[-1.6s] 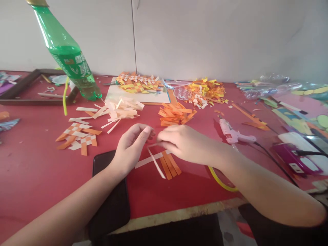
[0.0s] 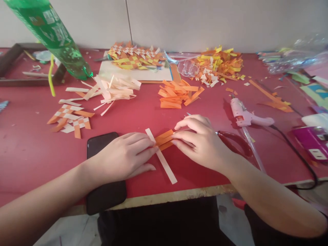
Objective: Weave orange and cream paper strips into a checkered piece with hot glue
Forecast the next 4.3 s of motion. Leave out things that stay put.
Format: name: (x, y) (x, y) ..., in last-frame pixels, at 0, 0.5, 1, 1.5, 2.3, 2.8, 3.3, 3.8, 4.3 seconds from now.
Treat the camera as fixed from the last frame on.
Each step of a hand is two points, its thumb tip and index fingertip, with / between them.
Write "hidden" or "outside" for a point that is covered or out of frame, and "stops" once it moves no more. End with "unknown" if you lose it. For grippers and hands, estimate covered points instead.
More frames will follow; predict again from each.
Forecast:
left hand: (155, 167)/(157, 150) (157, 173)/(156, 151) (161, 191)/(162, 149) stops
right hand: (176, 137)/(175, 139) (179, 132)/(178, 133) (172, 135)/(171, 134) (172, 135)/(171, 139) (168, 140)/(165, 143) (165, 140)/(168, 144) (164, 137)/(167, 145) (174, 144)/(163, 145) (176, 147)/(161, 143)

